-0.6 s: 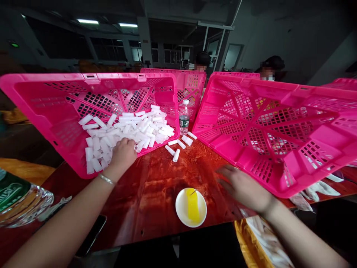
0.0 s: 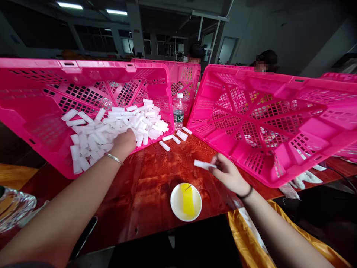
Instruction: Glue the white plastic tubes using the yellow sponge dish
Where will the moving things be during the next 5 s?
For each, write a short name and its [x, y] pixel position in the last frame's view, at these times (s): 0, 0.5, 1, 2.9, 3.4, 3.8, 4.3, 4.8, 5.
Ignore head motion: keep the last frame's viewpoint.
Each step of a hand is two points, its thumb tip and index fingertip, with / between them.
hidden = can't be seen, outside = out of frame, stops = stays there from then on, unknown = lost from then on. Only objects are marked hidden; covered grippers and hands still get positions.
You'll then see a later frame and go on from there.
long white plastic tube: [204, 165] [191, 195] [193, 196] hidden hidden hidden hidden hidden hidden
short white plastic tube: hidden [162, 189] [176, 199] hidden hidden hidden hidden hidden hidden
long white plastic tube: [165, 146] [165, 146] [165, 146] [165, 146] [187, 151] [194, 194] [194, 200] stops
short white plastic tube: hidden [140, 160] [140, 160] [119, 163] [139, 181] [146, 194] [173, 201] [176, 201] [176, 200]
left hand: [133, 142]/[130, 136] [163, 192]/[166, 184] [185, 225]/[181, 188] [123, 163]/[119, 161] [140, 184]/[146, 176] [145, 195]/[146, 194] [183, 223]/[177, 199] [186, 225]/[180, 197] [185, 225]/[180, 196]
right hand: [209, 169]/[211, 169] [202, 200]/[194, 196] [200, 200]/[196, 194] unknown

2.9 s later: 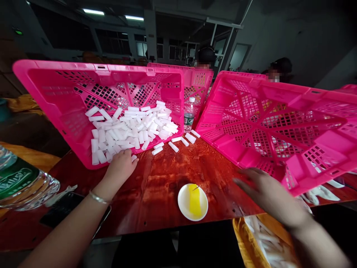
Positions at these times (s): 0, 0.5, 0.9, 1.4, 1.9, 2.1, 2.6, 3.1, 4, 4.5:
long white plastic tube: [173, 147] [196, 153] [202, 194] [202, 200] [202, 198] [202, 199] [206, 196] [244, 266] hidden hidden
short white plastic tube: [134, 158] [151, 176] [157, 189] [182, 199] [184, 199] [184, 198] [185, 193] hidden hidden hidden
long white plastic tube: [185, 142] [185, 142] [185, 142] [185, 142] [185, 142] [185, 142] [185, 142] [185, 142] [210, 177] [204, 199]
short white plastic tube: [157, 150] [157, 150] [157, 150] [157, 150] [157, 150] [157, 150] [157, 150] [157, 150] [162, 178] [186, 196]
left hand: [136, 159]/[132, 156] [151, 180]/[156, 173] [155, 190]/[156, 190] [191, 221]/[185, 198] [192, 223]/[188, 196] [191, 223]/[188, 195] [185, 198]/[185, 191] unknown

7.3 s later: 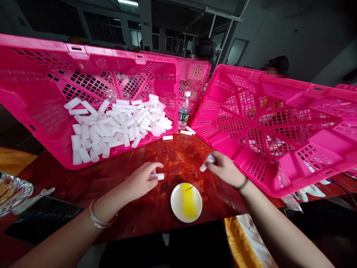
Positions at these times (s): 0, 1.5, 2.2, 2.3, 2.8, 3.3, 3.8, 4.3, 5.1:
long white plastic tube: [207, 164] [197, 212] [201, 212] [203, 214] [210, 211] hidden hidden hidden hidden
short white plastic tube: [158, 176] [177, 199] [180, 205] [185, 208] [194, 208] hidden hidden hidden hidden
long white plastic tube: [186, 132] [186, 132] [186, 132] [186, 132] [186, 132] [186, 132] [184, 133] [206, 186] [198, 210]
short white plastic tube: [167, 138] [167, 138] [167, 138] [167, 138] [167, 138] [171, 136] [162, 162] [153, 182] [177, 200]
left hand: [156, 177]/[163, 168] [185, 223]/[182, 193] [180, 208]/[183, 200] [180, 206]/[183, 201] [193, 214]/[192, 212] [173, 142]/[176, 136] [160, 164]/[161, 164] [158, 185]/[159, 182] [185, 225]/[183, 196]
right hand: [204, 163]/[205, 165] [206, 216]/[201, 209] [206, 212]/[203, 208] [210, 210]/[204, 209] [208, 202]/[210, 215] unknown

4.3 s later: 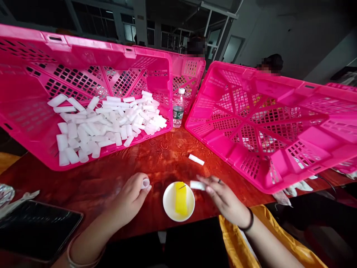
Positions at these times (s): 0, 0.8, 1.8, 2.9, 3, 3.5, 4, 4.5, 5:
long white plastic tube: [199, 185] [190, 210] [193, 212] outside outside hidden hidden hidden hidden
short white plastic tube: [146, 182] [169, 201] [169, 201] outside outside hidden hidden hidden hidden
long white plastic tube: [196, 159] [196, 159] [196, 159] [196, 159] [196, 159] [187, 179] [199, 202] [190, 196] [191, 205]
short white plastic tube: hidden hidden hidden hidden hidden hidden [154, 186] [168, 196] [166, 198]
left hand: [150, 185]/[152, 182] [178, 225]/[176, 196] [178, 222]/[175, 192] outside outside [135, 139]/[132, 136] [156, 188]/[158, 185] [177, 222]/[175, 192] [177, 223]/[174, 193]
right hand: [206, 185]/[196, 175] [200, 215]/[194, 208] [200, 214]/[197, 209] [217, 250]/[215, 267] outside [184, 173]/[186, 174] [208, 204]/[207, 199] [195, 200]/[189, 196] [196, 208]/[190, 200]

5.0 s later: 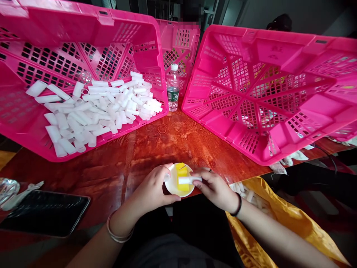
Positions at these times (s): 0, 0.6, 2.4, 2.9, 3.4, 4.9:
empty pink plastic crate: [261, 92] [261, 92] [261, 92] [259, 96] [278, 110] [260, 126]
long white plastic tube: [190, 180] [187, 186] [310, 213] hidden hidden hidden
right hand: [196, 183]/[189, 177] [197, 187]/[193, 182] [297, 200]/[306, 203] [280, 140]/[283, 137] [347, 151]/[343, 151] unknown

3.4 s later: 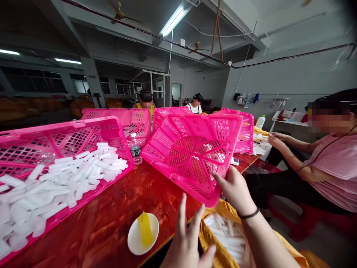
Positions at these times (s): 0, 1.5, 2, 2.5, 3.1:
empty pink plastic crate: [192, 155] [209, 158] stops

